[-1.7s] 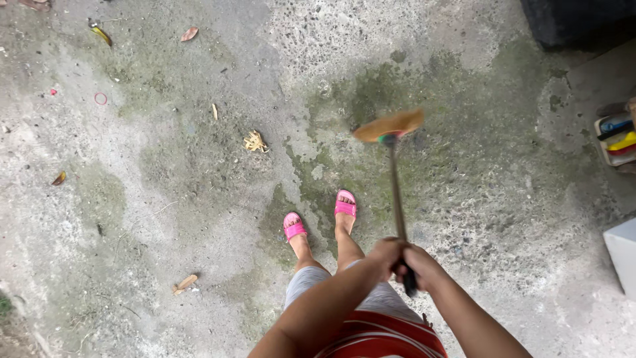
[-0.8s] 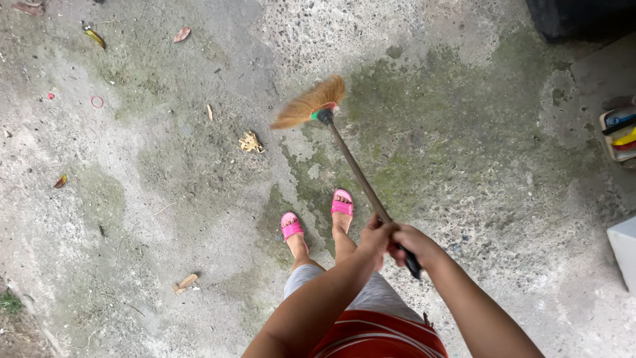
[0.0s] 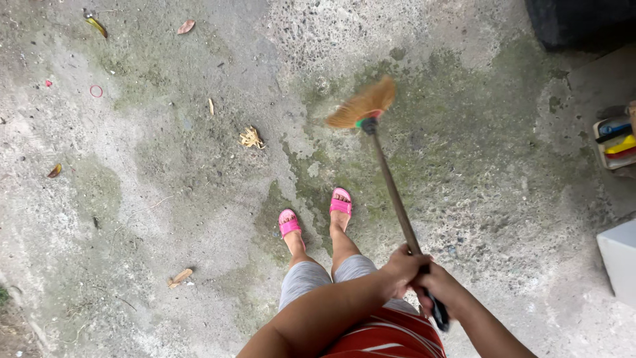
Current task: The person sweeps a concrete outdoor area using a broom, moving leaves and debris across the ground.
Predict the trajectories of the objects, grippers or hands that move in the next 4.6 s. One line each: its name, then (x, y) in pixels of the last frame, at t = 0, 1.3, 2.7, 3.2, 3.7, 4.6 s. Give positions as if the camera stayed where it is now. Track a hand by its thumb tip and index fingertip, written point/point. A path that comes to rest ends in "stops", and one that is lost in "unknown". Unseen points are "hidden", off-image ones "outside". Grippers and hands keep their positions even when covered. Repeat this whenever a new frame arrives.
straw broom with long handle: (389, 181) (318, 176) (405, 153) (207, 109) (331, 155) (281, 83)
left hand: (426, 255)/(417, 249) (383, 238)/(364, 225) (363, 198)/(372, 198) (264, 161)/(273, 158) (329, 190)/(329, 198) (326, 140)/(333, 141)
right hand: (413, 268)/(411, 280) (374, 266)/(372, 263) (388, 183)/(395, 186) (266, 168)/(266, 166) (320, 200)/(319, 204) (333, 156)/(332, 167)

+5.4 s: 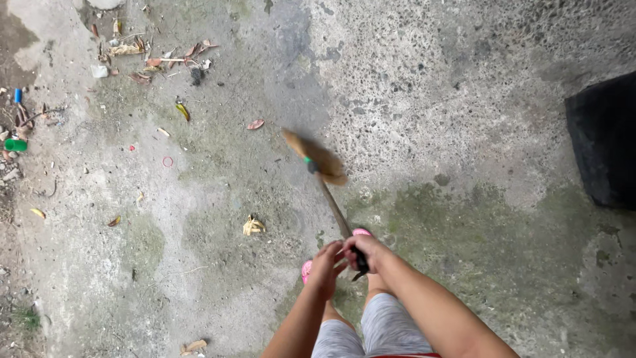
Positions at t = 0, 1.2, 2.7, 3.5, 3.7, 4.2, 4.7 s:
straw broom with long handle: (330, 202) (385, 197) (303, 195) (316, 227) (378, 244) (312, 249) (386, 202)
small reddish-pink leaf: (255, 124) (255, 124) (214, 145) (219, 150) stops
left hand: (338, 245)/(341, 241) (435, 259)/(428, 252) (368, 245)/(366, 238) (381, 290)/(368, 280) (433, 323)/(437, 327) (346, 280)/(347, 284) (422, 269)/(414, 264)
right hand: (347, 248)/(352, 250) (429, 280)/(428, 275) (375, 268)/(373, 267) (377, 324)/(381, 314) outside/(416, 347) (336, 301)/(342, 304) (410, 282)/(410, 291)

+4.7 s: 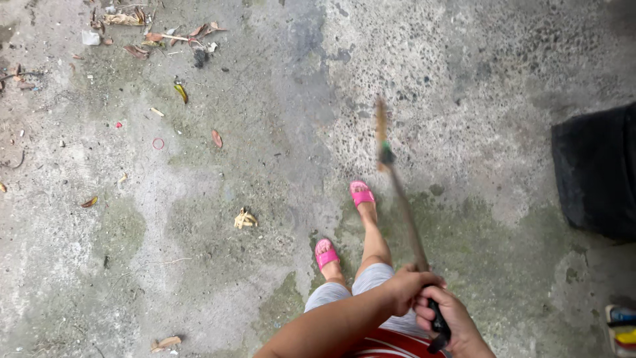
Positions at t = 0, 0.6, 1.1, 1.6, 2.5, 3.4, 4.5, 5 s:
straw broom with long handle: (404, 207) (315, 123) (417, 142) (298, 144) (323, 79) (361, 59) (304, 133) (245, 200)
left hand: (436, 276)/(426, 270) (350, 157)/(347, 153) (453, 184)/(455, 188) (387, 170)/(385, 174) (346, 108)/(339, 107) (370, 90)/(367, 93) (331, 153)/(333, 155) (321, 210)/(323, 211)
right hand: (424, 288)/(424, 297) (349, 166)/(351, 167) (442, 216)/(437, 205) (399, 193)/(387, 188) (340, 120)/(348, 120) (362, 100)/(361, 103) (330, 163)/(336, 162) (338, 232)/(339, 230)

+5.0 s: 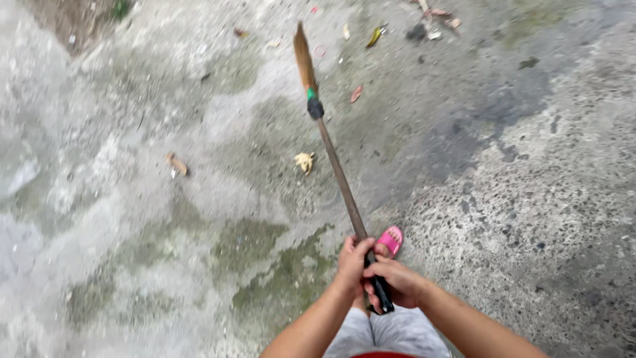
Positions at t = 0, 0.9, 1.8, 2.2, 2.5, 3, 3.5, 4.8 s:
straw broom with long handle: (337, 169) (329, 178) (352, 150) (337, 263) (326, 206) (282, 223) (260, 249) (221, 151)
crumpled pale yellow scrap: (304, 161) (309, 103) hidden hidden hidden hidden hidden outside
left hand: (369, 239)/(368, 239) (353, 216)/(351, 209) (406, 203)/(384, 194) (392, 261)/(384, 265) (371, 211)/(356, 215) (348, 263)/(330, 253) (294, 245)/(297, 251) (242, 187)/(243, 187)
right hand: (366, 271)/(367, 270) (350, 218)/(349, 225) (387, 206)/(392, 209) (381, 277)/(387, 283) (363, 218)/(361, 226) (341, 268)/(344, 276) (306, 250)/(307, 257) (258, 192)/(257, 198)

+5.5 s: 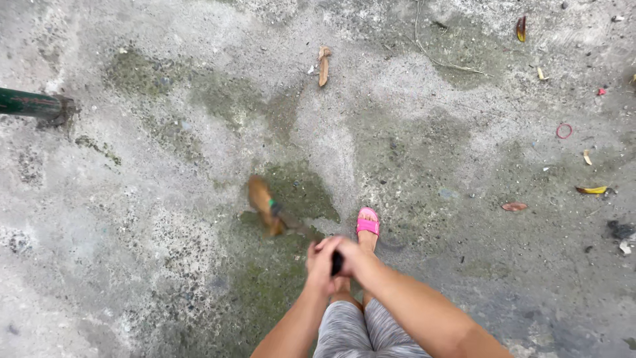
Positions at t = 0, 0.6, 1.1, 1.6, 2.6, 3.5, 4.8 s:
straw broom with long handle: (296, 227) (372, 160) (228, 229) (318, 134) (277, 116) (164, 127) (188, 59)
left hand: (337, 241)/(316, 241) (358, 270)/(352, 236) (252, 254)/(251, 245) (285, 219)/(297, 193) (303, 160)/(304, 153) (191, 146)/(192, 146) (203, 98)/(210, 96)
right hand: (323, 244)/(320, 250) (350, 256)/(346, 259) (247, 247)/(252, 253) (285, 201)/(281, 208) (296, 155)/(295, 158) (185, 144)/(192, 149) (211, 101)/(204, 102)

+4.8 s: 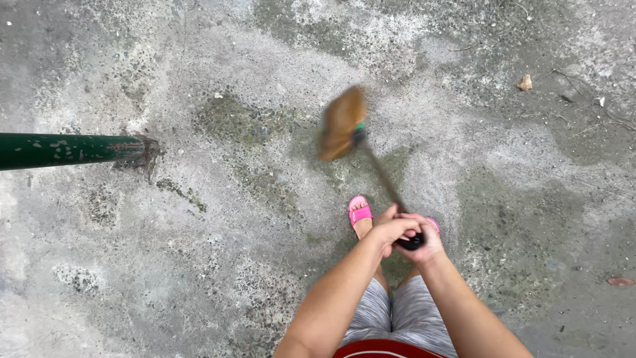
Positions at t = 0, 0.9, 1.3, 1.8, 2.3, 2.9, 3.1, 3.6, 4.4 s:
straw broom with long handle: (378, 169) (323, 150) (514, 78) (299, 101) (404, 42) (321, 23) (310, 36) (498, 26) outside
left hand: (411, 223)/(404, 212) (365, 185)/(362, 181) (433, 154)/(444, 136) (328, 162)/(321, 149) (406, 99)/(402, 93) (335, 81)/(327, 75) (336, 69)/(326, 81) (496, 49)/(481, 79) outside
right hand: (401, 216)/(398, 219) (350, 199)/(344, 183) (434, 142)/(428, 147) (312, 155)/(311, 157) (406, 92)/(401, 94) (321, 82)/(318, 86) (312, 64)/(316, 76) (494, 77)/(482, 82) (535, 31)/(519, 35)

